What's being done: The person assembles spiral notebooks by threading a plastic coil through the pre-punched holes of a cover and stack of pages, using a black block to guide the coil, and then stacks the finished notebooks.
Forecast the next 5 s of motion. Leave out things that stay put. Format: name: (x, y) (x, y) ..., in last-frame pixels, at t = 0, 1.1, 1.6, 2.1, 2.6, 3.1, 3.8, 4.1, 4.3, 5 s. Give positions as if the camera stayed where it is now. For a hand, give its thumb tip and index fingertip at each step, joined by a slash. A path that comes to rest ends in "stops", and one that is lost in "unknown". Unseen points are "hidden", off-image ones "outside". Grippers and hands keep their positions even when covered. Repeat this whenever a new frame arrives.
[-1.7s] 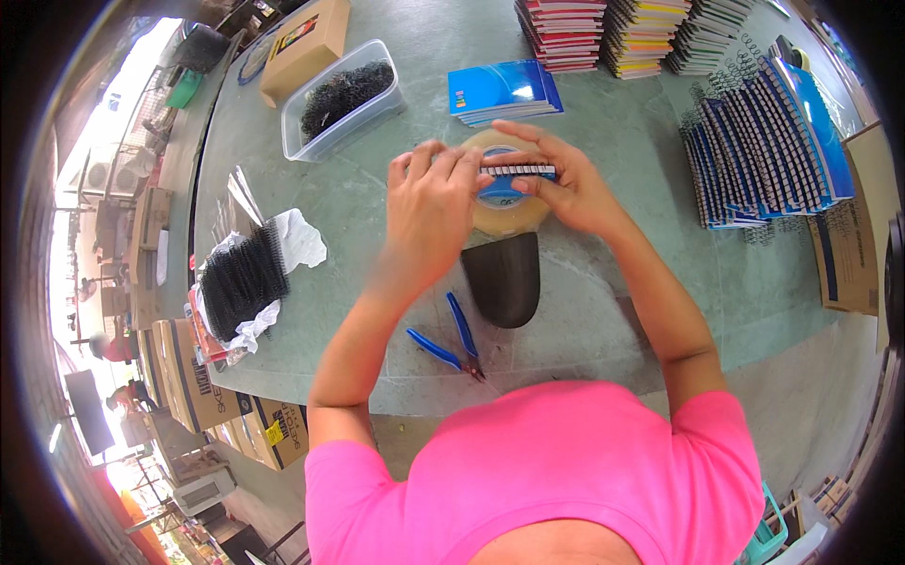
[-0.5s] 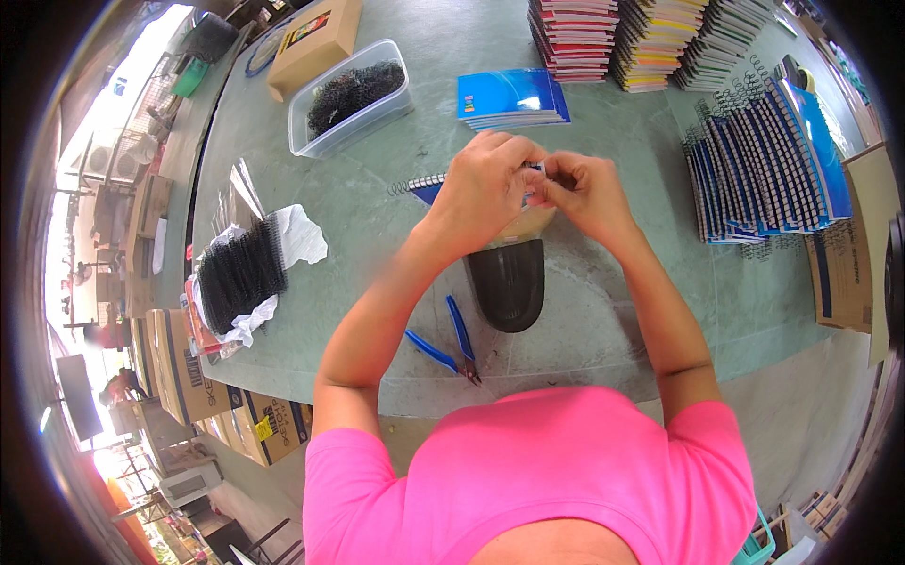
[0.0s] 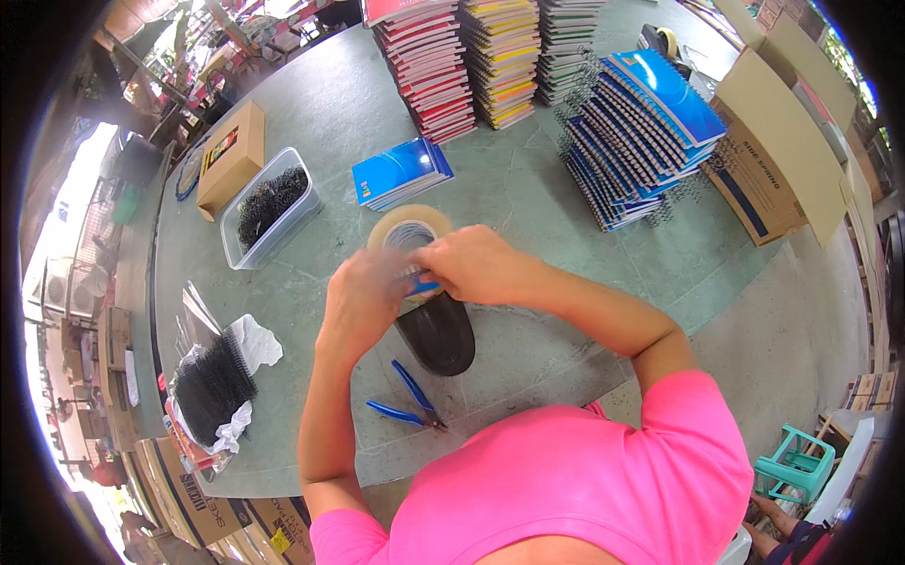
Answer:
blue spiral notebook: (419, 280) (646, 81) (662, 90) stops
blue spiral notebook: (394, 169) (388, 172) (439, 167) (404, 242) (399, 249) (394, 246) (393, 263) (400, 256) (392, 259) (405, 246)
black rounded block: (440, 335) (440, 335) (440, 335) (440, 335) (440, 335) (440, 335) (440, 335) (440, 335) (440, 335) (313, 282)
black plastic coil: hidden hidden hidden hidden hidden (343, 287) (350, 320) (321, 298) (318, 298) (350, 267)
left hand: (406, 291)/(398, 258) (371, 201)/(369, 188) (402, 220)/(412, 208) (246, 345)/(239, 348) (259, 346)/(246, 349) (351, 281)/(346, 272) (341, 265)/(363, 285) (348, 281)/(341, 273) (347, 285)/(335, 275) (318, 287)/(287, 261)
right hand: (444, 284)/(422, 266) (646, 114)/(656, 97) (463, 167)/(464, 129) (403, 247)/(414, 234) (385, 241)/(387, 234) (380, 244)/(374, 238) (388, 263)/(376, 259) (381, 262)/(370, 252) (362, 267)/(360, 250) (418, 246)/(413, 234)

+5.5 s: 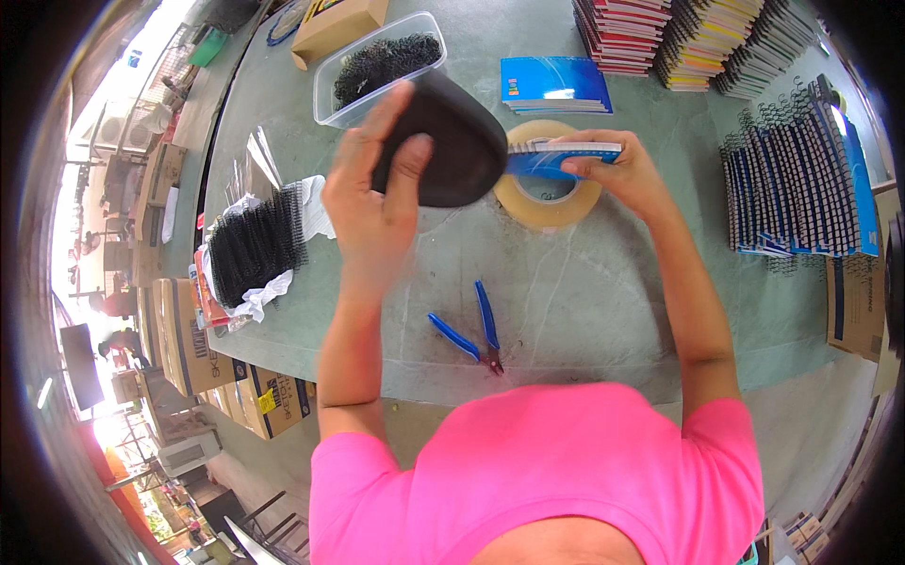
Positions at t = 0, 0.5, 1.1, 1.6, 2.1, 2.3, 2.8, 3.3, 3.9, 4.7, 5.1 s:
blue spiral notebook: (552, 158) (553, 166) (535, 157) (538, 162) (532, 161) (524, 160) (536, 173) (593, 113) (839, 144) (859, 178) (859, 178)
black rounded block: (443, 144) (493, 135) (555, 257) (539, 277) stops
black plastic coil: (509, 150) (514, 145) (520, 140) (534, 156) (523, 154) (518, 151) (532, 165) (601, 107) (820, 144) hidden hidden
left hand: (428, 145)/(406, 92) (486, 143)/(483, 88) (548, 244)/(568, 215) (536, 166)/(532, 140) (590, 172)/(587, 144) (596, 172)/(599, 153) (578, 174)/(574, 156) (586, 173)/(578, 142) outside outside (454, 335)/(468, 328)
right hand: (563, 171)/(553, 147) (560, 181)/(547, 154) (560, 171)/(542, 146) (568, 173)/(552, 148) (572, 173)/(568, 171) (574, 172)/(571, 170) (563, 185)/(560, 170) (674, 159)/(666, 127) (864, 175)/(856, 156) (636, 92)/(611, 74) (537, 105)/(532, 92)

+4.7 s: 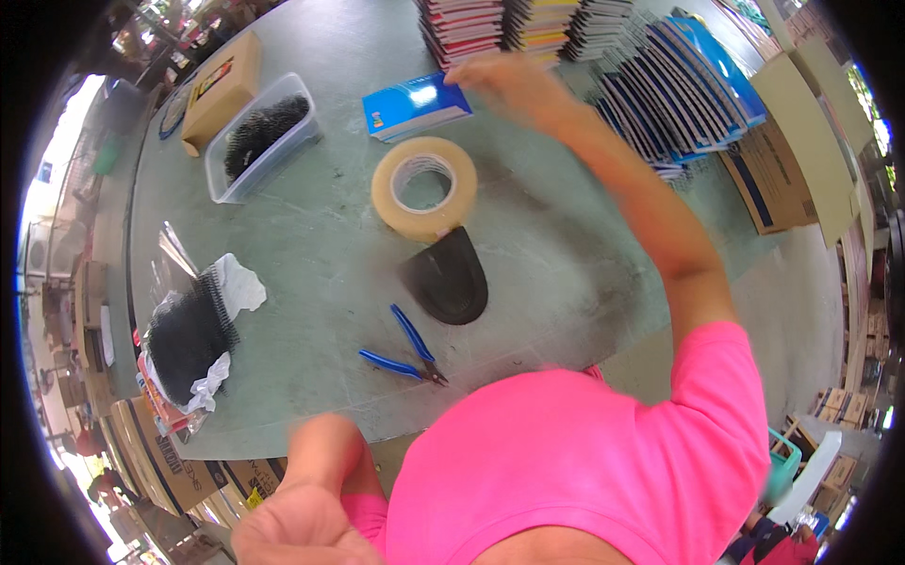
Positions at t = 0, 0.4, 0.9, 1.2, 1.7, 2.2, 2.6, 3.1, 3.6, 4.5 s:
blue spiral notebook: (413, 103) (413, 106) (420, 139) (415, 173) (385, 180) (388, 178) (389, 178) (395, 174) (401, 188) (395, 179)
black plastic coil: hidden hidden hidden hidden hidden (230, 311) (246, 303) (331, 226) (331, 226) (326, 218)
left hand: outside (362, 348)/(366, 333) (384, 166)/(379, 152) (331, 210)/(321, 192) (221, 298)/(211, 302) (228, 302)/(218, 301) (246, 282)/(237, 288) (352, 204)/(351, 202) (355, 221)/(342, 215) (342, 205)/(325, 204)
right hand: (472, 85)/(445, 77) (396, 132)/(388, 122) (466, 89)/(473, 49) (416, 169)/(409, 158) (386, 177)/(381, 167) (383, 179)/(380, 169) (381, 185)/(376, 173) (384, 178)/(369, 171) (378, 196)/(373, 183) (349, 200)/(359, 186)

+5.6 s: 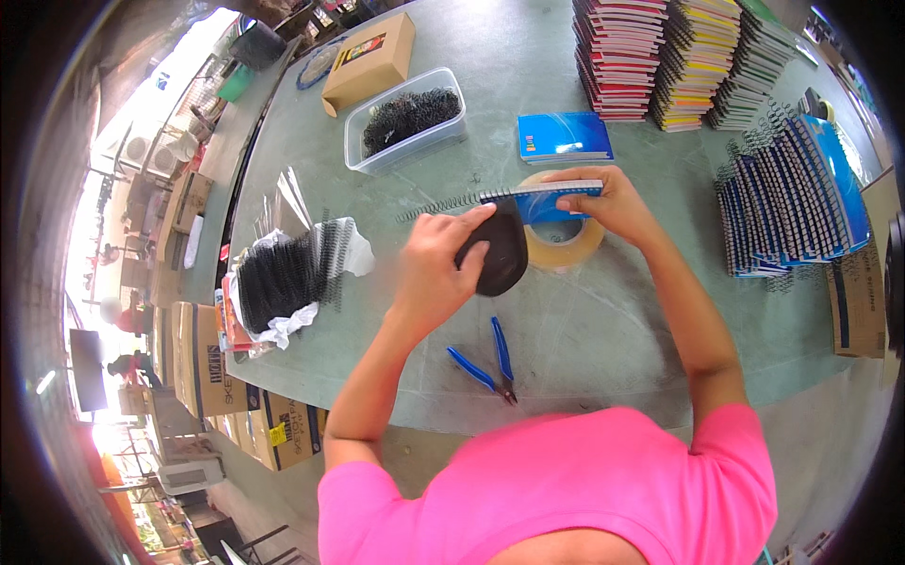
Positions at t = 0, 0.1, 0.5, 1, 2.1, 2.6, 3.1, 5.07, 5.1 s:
blue spiral notebook: (542, 201) (553, 203) (545, 202) (548, 197) (560, 211) (553, 215) (578, 182) (838, 171) (838, 171)
black rounded block: (491, 247) (458, 198) (511, 239) (544, 238) (551, 306) stops
black plastic coil: (474, 199) (523, 191) (508, 189) (530, 183) (530, 208) (521, 210) (576, 171) hidden hidden
left hand: (482, 247)/(487, 209) (464, 213)/(458, 175) (497, 234)/(503, 203) (521, 220)/(534, 184) (597, 211)/(606, 196) (582, 217)/(589, 199) (564, 221)/(547, 208) (535, 148)/(536, 142) (533, 143)/(535, 138)
right hand: (555, 203)/(542, 180) (569, 210)/(555, 187) (562, 217)/(547, 196) (567, 215)/(552, 190) (581, 220)/(580, 211) (573, 229)/(577, 220) (585, 204)/(586, 184) (675, 165)/(679, 130) (665, 154)/(671, 119)

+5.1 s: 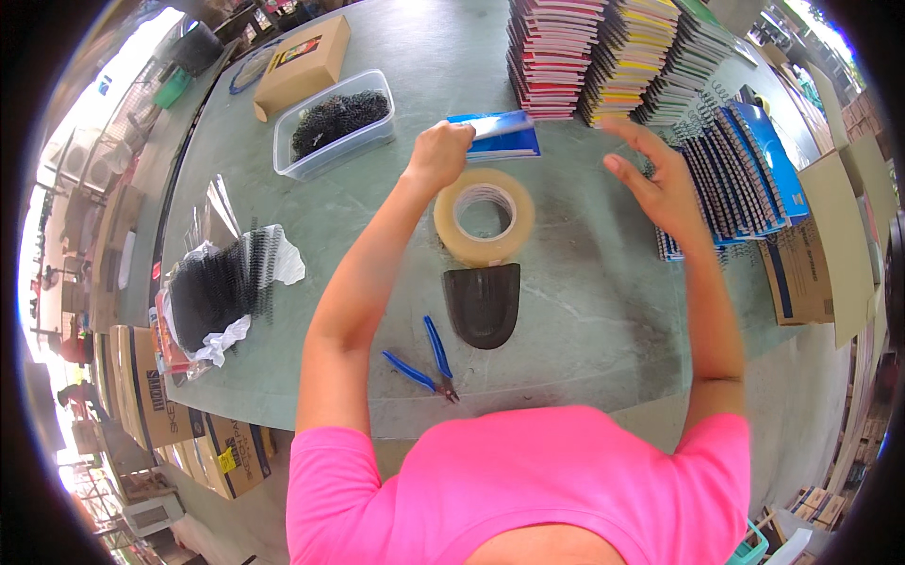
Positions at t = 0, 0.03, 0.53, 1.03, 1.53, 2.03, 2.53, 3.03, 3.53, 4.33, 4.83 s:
blue spiral notebook: (489, 127) (484, 121) (490, 202) (477, 194) (486, 198) (490, 198) (486, 201) (497, 193) (496, 197) stops
black rounded block: (482, 304) (482, 304) (482, 304) (482, 304) (482, 304) (482, 304) (482, 304) (482, 304) (482, 304) (391, 213) (393, 188)
black plastic coil: hidden hidden (259, 246) (261, 252) (406, 218) (405, 239) (406, 221) (403, 195) (386, 204) (436, 187) (450, 196)
left hand: (463, 148)/(464, 142) (461, 143)/(464, 138) (282, 244)/(275, 246) (266, 254)/(256, 237) (432, 210)/(425, 192) (449, 209)/(439, 194) (442, 205)/(434, 200) (410, 201)/(407, 198) (414, 199)/(406, 190) (394, 230)/(379, 197) (383, 193)/(362, 149)
right hand: (606, 158)/(610, 125) (595, 149)/(602, 116) (494, 211)/(494, 196) (471, 204)/(466, 177) (475, 194)/(469, 185) (474, 199)/(465, 187) (468, 203)/(464, 195) (442, 200)/(446, 183) (442, 199)/(450, 185) (501, 198)/(495, 182) (501, 216)/(494, 195)

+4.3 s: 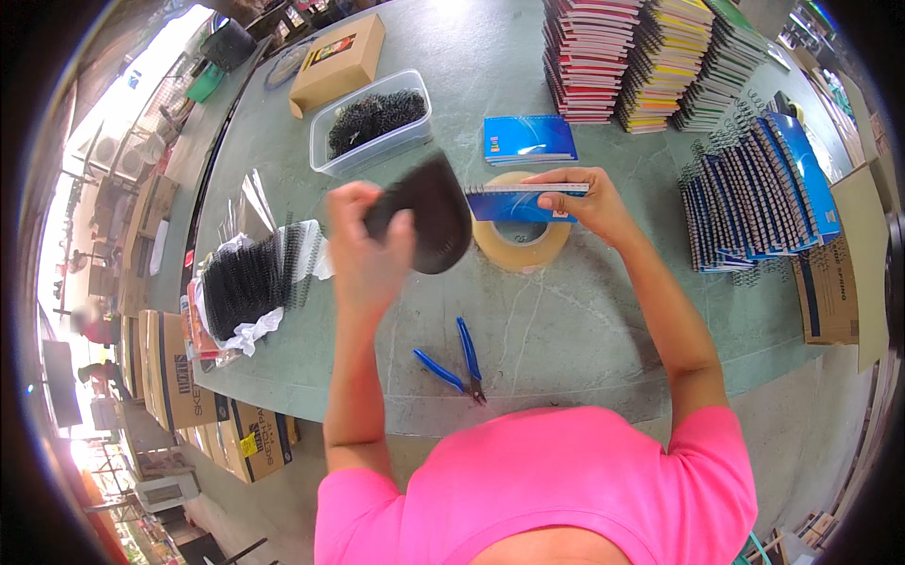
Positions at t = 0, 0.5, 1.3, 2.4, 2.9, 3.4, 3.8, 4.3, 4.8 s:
blue spiral notebook: (526, 203) (527, 207) (545, 209) (528, 209) (512, 209) (520, 213) (546, 207) (798, 161) (803, 174)
black rounded block: (424, 215) (426, 190) (512, 225) (524, 311) stops
black plastic coil: (470, 189) (483, 198) (479, 196) (510, 202) (503, 201) (514, 209) (572, 189) (778, 162) (784, 178)
left hand: (427, 231)/(413, 199) (417, 195)/(395, 151) (497, 226)/(506, 192) (539, 212)/(536, 193) (567, 213)/(570, 194) (560, 211)/(558, 197) (568, 260)/(557, 238) (548, 259)/(546, 249) (509, 227)/(508, 220)
right hand: (535, 202)/(529, 185) (535, 219)/(527, 198) (538, 227)/(528, 204) (545, 225)/(537, 219) (550, 223)/(540, 218) (550, 225)/(552, 225) (563, 209)/(550, 192) (816, 163)/(812, 147) (825, 166)/(825, 149)

